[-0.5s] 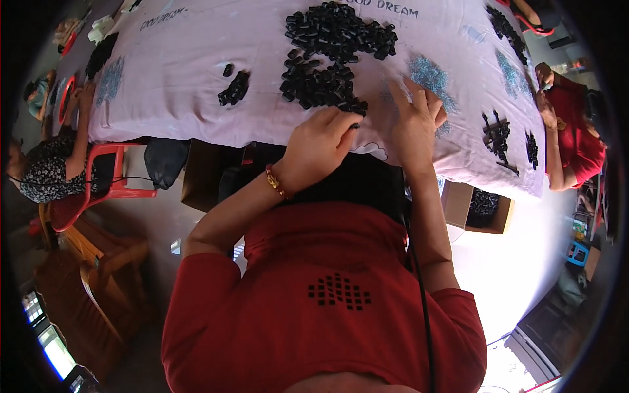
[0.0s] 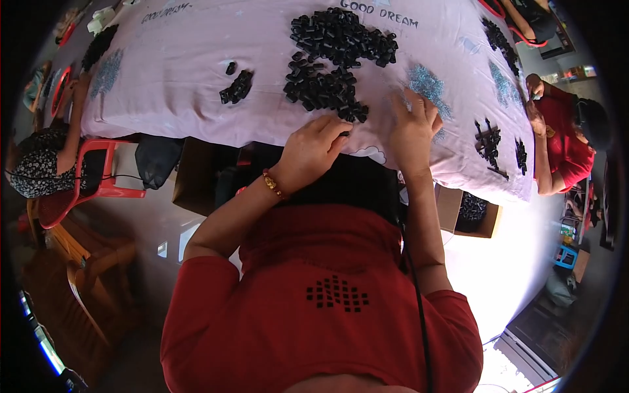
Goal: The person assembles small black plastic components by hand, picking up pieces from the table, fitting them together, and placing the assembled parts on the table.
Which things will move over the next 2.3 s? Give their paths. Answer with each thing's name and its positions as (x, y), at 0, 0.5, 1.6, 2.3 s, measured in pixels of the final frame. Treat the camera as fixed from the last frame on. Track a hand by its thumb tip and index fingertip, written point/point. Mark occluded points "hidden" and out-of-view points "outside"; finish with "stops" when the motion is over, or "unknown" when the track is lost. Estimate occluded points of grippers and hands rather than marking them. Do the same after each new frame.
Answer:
right hand: (400, 116)/(393, 94) (409, 120)/(403, 96) (403, 118)/(395, 101) (423, 122)/(409, 102)

